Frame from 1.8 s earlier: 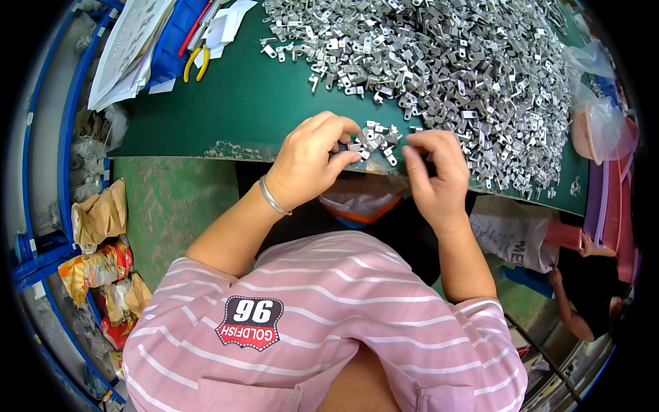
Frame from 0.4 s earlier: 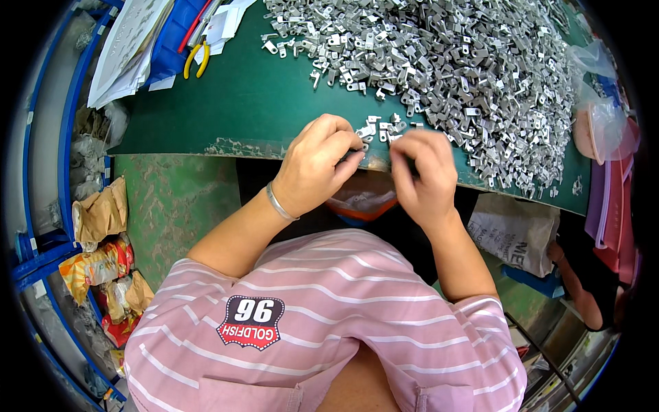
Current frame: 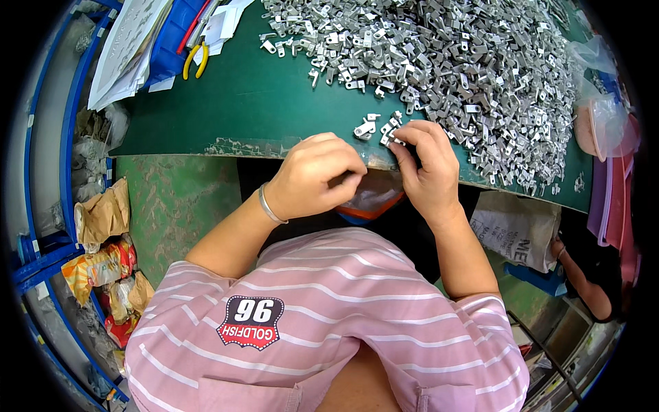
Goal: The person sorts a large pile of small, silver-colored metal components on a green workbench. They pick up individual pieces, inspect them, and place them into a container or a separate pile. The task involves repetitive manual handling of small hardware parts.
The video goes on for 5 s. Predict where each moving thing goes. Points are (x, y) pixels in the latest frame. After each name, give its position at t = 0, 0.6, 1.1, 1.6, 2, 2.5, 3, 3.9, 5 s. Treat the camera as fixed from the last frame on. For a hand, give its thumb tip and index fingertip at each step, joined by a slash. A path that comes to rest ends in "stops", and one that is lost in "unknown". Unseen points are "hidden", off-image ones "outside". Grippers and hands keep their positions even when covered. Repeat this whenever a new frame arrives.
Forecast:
left hand: (357, 174)/(359, 168) (353, 143)/(358, 134) (369, 136)/(371, 119) (361, 191)/(364, 188) (350, 83)/(357, 48) (355, 138)/(369, 96) (355, 153)/(357, 135) (350, 161)/(352, 149) (362, 164)/(363, 160)
right hand: (397, 144)/(398, 136) (374, 174)/(373, 161) (390, 141)/(385, 123) (404, 150)/(402, 132) (386, 114)/(378, 84) (363, 141)/(356, 109) (403, 150)/(405, 128) (376, 163)/(377, 152) (395, 135)/(396, 127)

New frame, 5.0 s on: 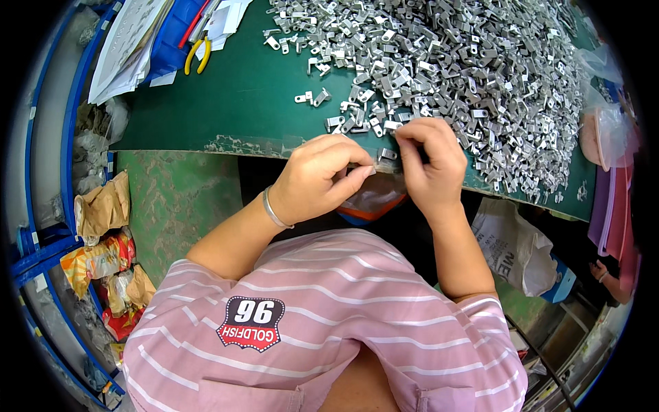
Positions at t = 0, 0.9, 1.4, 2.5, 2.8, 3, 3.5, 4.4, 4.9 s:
small silver metal bracket: hidden hidden hidden (353, 146) (351, 149) (351, 148) (340, 142) (349, 146) (353, 120)
left hand: (365, 165)/(365, 161) (371, 150)/(375, 138) (366, 164)/(366, 131) (356, 153)/(361, 129) (352, 155)/(360, 121) (350, 151)/(358, 110) (336, 144)/(330, 112) (339, 149)/(336, 129) (339, 123)/(352, 116)
right hand: (399, 137)/(401, 128) (396, 158)/(397, 145) (401, 147)/(399, 130) (381, 163)/(382, 145) (371, 159)/(369, 141) (365, 152)/(361, 132) (387, 159)/(383, 138) (392, 130)/(375, 100) (403, 125)/(391, 105)

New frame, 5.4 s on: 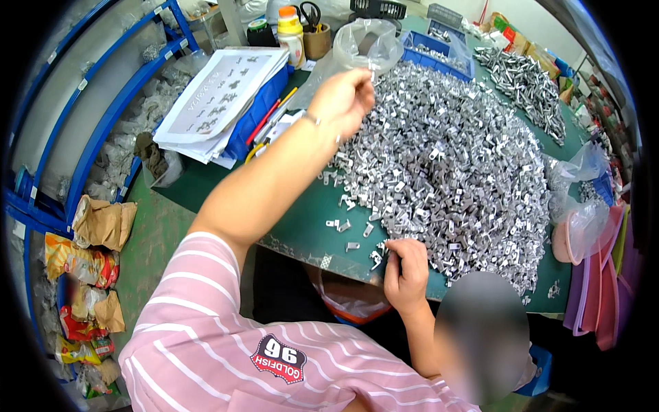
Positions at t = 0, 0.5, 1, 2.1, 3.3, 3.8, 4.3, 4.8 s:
small silver metal bracket: (352, 246) (352, 246) (361, 259) hidden hidden hidden hidden hidden
small silver metal bracket: hidden hidden hidden (366, 238) (366, 238) (368, 258) hidden hidden
left hand: (366, 71)/(365, 73) (346, 204)/(342, 192) (356, 263)/(361, 253) (355, 283)/(359, 279) (356, 284)/(361, 280) (359, 258)/(362, 253) (355, 289)/(361, 288) (350, 211)/(359, 184)
right hand: (393, 253)/(390, 242) (390, 254)/(382, 240) (375, 266)/(382, 257) (391, 274)/(390, 269) (375, 289)/(370, 280) (382, 282)/(383, 278) (381, 258)/(381, 249) (386, 238)/(390, 216)

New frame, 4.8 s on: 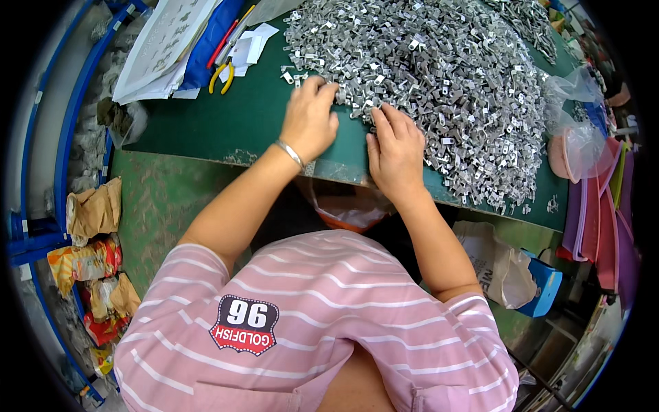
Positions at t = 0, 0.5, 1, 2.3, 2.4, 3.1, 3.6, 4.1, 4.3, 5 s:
orange bin with plastic liner: (347, 205) (347, 205) (347, 205) (345, 201) (345, 203) (351, 217) (363, 217) (381, 222) (381, 216) (381, 213)
left hand: (330, 113)/(336, 84) (333, 160)/(339, 143) unknown
right hand: (373, 136)/(375, 112) (410, 165)/(409, 147) (377, 167)/(378, 151) (380, 196)/(387, 178) (368, 181)/(377, 164) (387, 192)/(392, 179) (440, 170)/(433, 160) (433, 183)/(441, 166) (421, 201)/(428, 184) (404, 169)/(401, 157)

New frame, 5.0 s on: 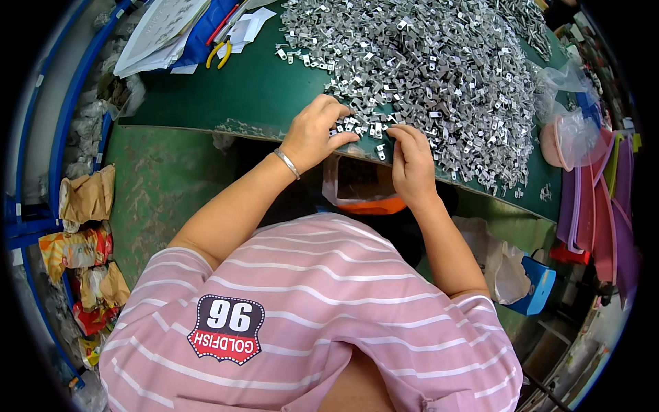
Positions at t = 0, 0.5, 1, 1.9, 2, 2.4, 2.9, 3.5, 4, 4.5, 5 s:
small silver metal bracket: hidden hidden hidden (384, 132) (388, 139) (393, 166) hidden hidden hidden hidden hidden
left hand: (353, 138)/(347, 114) (348, 142)/(341, 125) (345, 148)/(348, 138) (373, 147)/(377, 130) (371, 150)/(375, 135) (369, 160)/(373, 154) (354, 154)/(356, 132) (357, 171)/(360, 161) (350, 139)/(353, 113) (354, 145)/(359, 132) (362, 173)/(367, 158)
right hand: (392, 144)/(389, 132) (384, 160)/(388, 152) (384, 166)/(386, 158) (392, 142)/(392, 134) (395, 146)/(397, 140) (398, 175)/(402, 171) (368, 168)/(372, 158) (379, 176)/(383, 170) (365, 146)/(367, 123) (384, 157)/(386, 145) (391, 179)/(391, 169)

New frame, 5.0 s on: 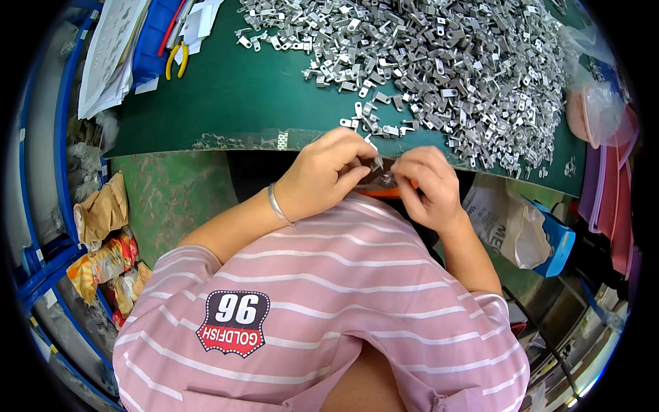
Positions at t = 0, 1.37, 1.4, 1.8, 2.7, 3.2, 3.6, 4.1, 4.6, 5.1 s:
left hand: (365, 168)/(368, 151) (378, 158)/(384, 148) (377, 159)/(384, 148) (368, 146)/(372, 130) (360, 153)/(360, 142) (355, 131)/(358, 123) (361, 132)/(366, 117) (369, 144)/(378, 111) (374, 178)/(386, 168) (337, 113)/(346, 85)
right hand: (399, 172)/(398, 164) (402, 157)/(413, 147) (401, 158)/(411, 149) (411, 138)/(410, 128) (384, 139)/(381, 132) (386, 111)/(379, 93) (386, 144)/(383, 130) (402, 121)/(397, 104) (398, 167)/(392, 154) (370, 124)/(355, 98)

